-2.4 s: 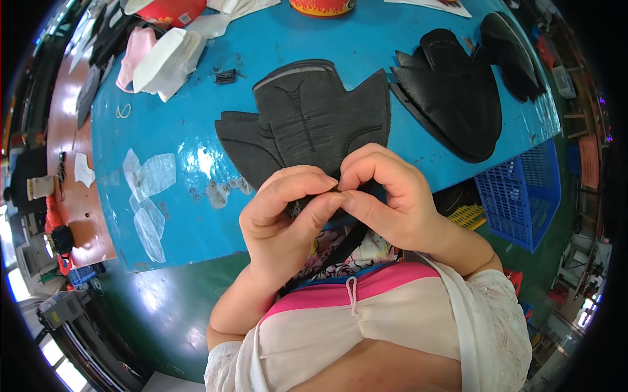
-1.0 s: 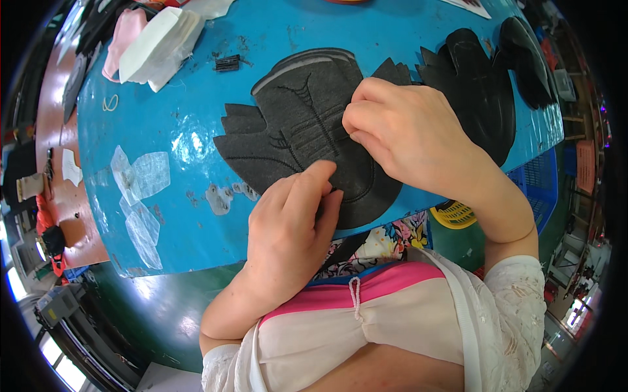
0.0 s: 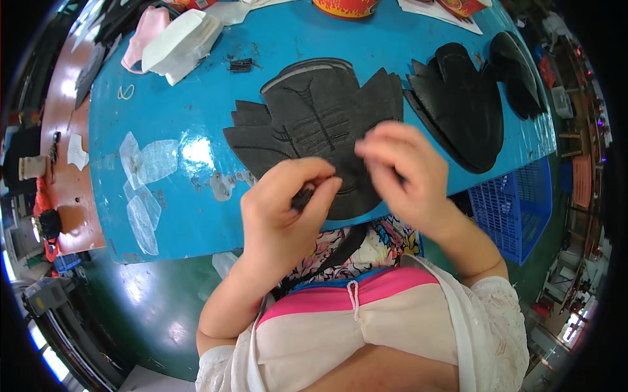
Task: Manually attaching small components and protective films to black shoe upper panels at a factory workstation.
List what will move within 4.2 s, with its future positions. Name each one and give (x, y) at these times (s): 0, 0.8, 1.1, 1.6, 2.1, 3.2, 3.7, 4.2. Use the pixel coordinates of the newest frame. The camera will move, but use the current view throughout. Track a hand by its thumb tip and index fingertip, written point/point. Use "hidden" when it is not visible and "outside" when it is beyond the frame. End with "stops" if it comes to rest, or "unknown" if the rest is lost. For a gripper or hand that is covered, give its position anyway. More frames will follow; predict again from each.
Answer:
bundle of thin black strips: (302, 199) hidden hidden hidden hidden hidden hidden (249, 188)
left hand: (330, 185)/(327, 168) (335, 215)/(321, 203) (336, 212)/(322, 198) (341, 213)/(333, 195) (306, 183)/(312, 171) (306, 180)/(314, 145) (307, 174)/(313, 153) (283, 172)/(286, 155)
right hand: (372, 165)/(369, 152) (334, 213)/(339, 198) (332, 210)/(335, 197) (348, 206)/(350, 199) (337, 150)/(334, 142) (352, 156)/(338, 146) (347, 157)/(333, 149) (393, 102)/(395, 81)

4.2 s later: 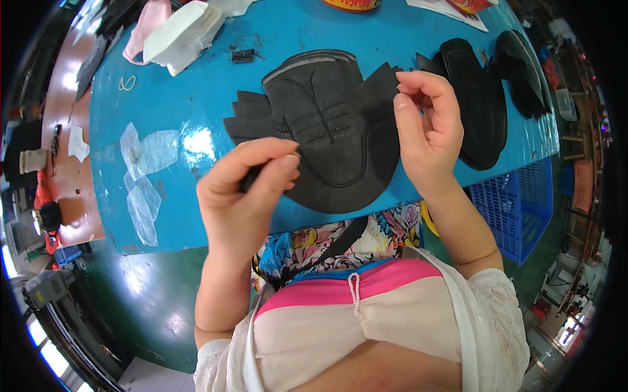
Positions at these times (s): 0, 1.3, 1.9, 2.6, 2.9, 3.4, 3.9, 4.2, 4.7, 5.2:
bundle of thin black strips: (251, 177) (266, 204) (269, 208) (260, 192) (241, 190) (212, 169) hidden hidden hidden hidden
bundle of thin black strips: (242, 56) (242, 56) (242, 56) (242, 56) (242, 56) (231, 119) (331, 204) (342, 208) (327, 185) hidden
left hand: (285, 162)/(289, 145) (199, 169)/(268, 127) (185, 166)/(269, 123) (201, 163)/(261, 115) (213, 155)/(240, 127) (246, 140)/(222, 107) (331, 208)/(334, 189) (336, 213)/(338, 200) (339, 190)/(332, 182) (326, 185)/(331, 173)
right hand: (397, 96)/(399, 76) (310, 149)/(310, 142) (312, 144)/(310, 138) (278, 184)/(277, 180) (275, 175)/(253, 161) (255, 121)/(251, 104) (343, 211)/(347, 199) (367, 205)/(375, 195) (349, 182)/(355, 174) (354, 121)/(362, 116)

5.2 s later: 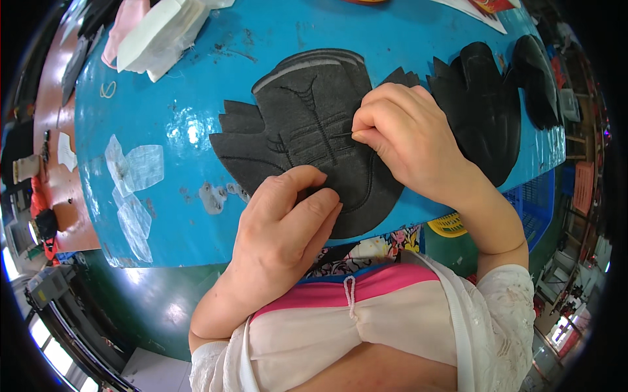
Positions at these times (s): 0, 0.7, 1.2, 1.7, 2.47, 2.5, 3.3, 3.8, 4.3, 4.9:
left hand: (325, 206)/(331, 196) (330, 203)/(332, 190) (329, 189)/(330, 182) (327, 216)/(329, 203) (307, 176)/(332, 129) (305, 176)/(330, 128) (336, 241)/(315, 224) (336, 236)/(303, 224) (279, 186)/(276, 165) (287, 185)/(299, 143)
right hand: (359, 134)/(369, 131) (358, 136)/(363, 131) (374, 146)/(368, 130) (355, 214)/(360, 206) (366, 129)/(362, 116) (367, 129)/(363, 117) (342, 237)/(345, 228) (332, 232)/(334, 220) (353, 138)/(356, 134) (332, 135)/(335, 129)

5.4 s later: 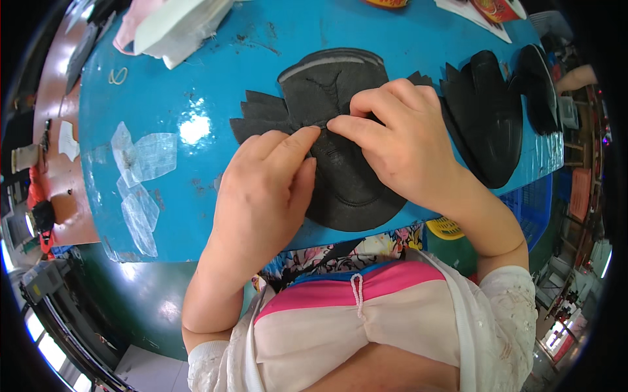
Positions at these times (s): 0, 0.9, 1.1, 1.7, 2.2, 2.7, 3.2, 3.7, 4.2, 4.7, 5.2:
black shoe upper panel: (339, 140) (339, 140) (339, 140) (339, 140) (339, 140) (339, 140) (339, 140) (338, 137) (377, 152) (503, 117) (487, 117)
bundle of thin black strips: hidden (316, 208) hidden hidden hidden hidden hidden hidden hidden hidden (338, 197)
left hand: (299, 164)/(314, 133) (339, 229)/(330, 201) (309, 183)/(312, 159) (305, 188)/(322, 150) (306, 174)/(316, 138) (323, 171)/(346, 132) (317, 165)/(340, 134) (296, 194)/(298, 182) (281, 191)/(279, 176) (324, 193)/(323, 158) (340, 214)/(338, 184)
right hand: (368, 139)/(349, 126) (376, 209)/(378, 202) (366, 138)/(361, 132) (378, 145)/(364, 130) (421, 120)/(399, 107) (392, 135)/(383, 131) (396, 113)/(396, 104) (367, 132)/(406, 102) (412, 118)/(426, 110) (466, 138)/(474, 125) (355, 201)/(364, 194)

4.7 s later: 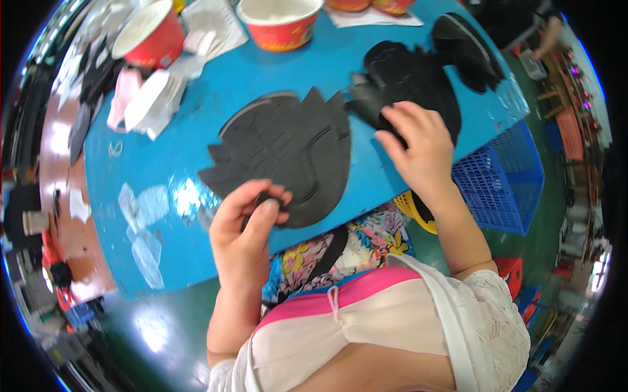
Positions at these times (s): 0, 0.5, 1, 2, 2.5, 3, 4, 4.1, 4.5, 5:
left hand: (271, 206)/(263, 181) (293, 222)/(280, 197) (293, 217)/(280, 199) (296, 210)/(287, 198) (295, 215)/(284, 208) (281, 213)/(278, 202) (288, 201)/(288, 188) (294, 207)/(293, 194) (292, 214)/(288, 198) (272, 195)/(268, 177)
right hand: (393, 127)/(392, 113) (298, 207)/(301, 199) (305, 208)/(304, 196) (301, 207)/(302, 202) (301, 209)/(304, 206) (310, 149)/(311, 145) (315, 162)/(307, 151) (310, 193)/(307, 176) (318, 207)/(311, 196) (296, 147)/(299, 141)

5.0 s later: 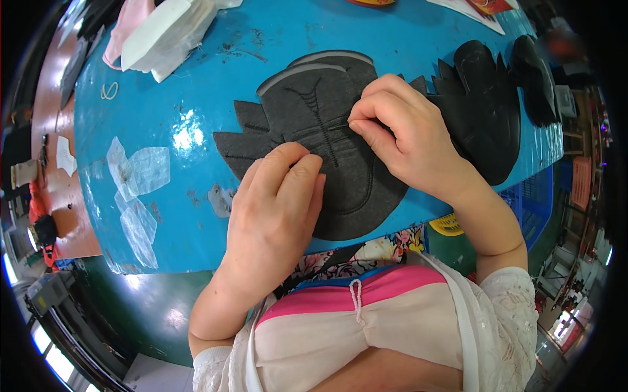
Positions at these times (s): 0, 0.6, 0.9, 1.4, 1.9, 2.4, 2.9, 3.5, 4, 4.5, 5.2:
bundle of thin black strips: hidden hidden hidden hidden (319, 228) hidden hidden hidden (312, 220) (311, 222) (306, 232)
left hand: (314, 179)/(318, 158) (317, 167)/(328, 130) (309, 158)/(325, 124) (331, 234)/(317, 251) (333, 235)/(317, 217) (290, 185)/(287, 172) (290, 179)/(302, 137) (299, 186)/(289, 156) (324, 230)/(305, 215) (326, 231)/(302, 217) (328, 247)/(303, 229)
right hand: (358, 126)/(365, 120) (366, 123)/(372, 117) (375, 124)/(367, 120) (338, 237)/(333, 222) (340, 230)/(344, 221) (340, 134)/(349, 129) (335, 135)/(338, 130) (352, 165)/(348, 153) (336, 229)/(342, 221) (332, 218)/(340, 211) (351, 229)/(352, 221)

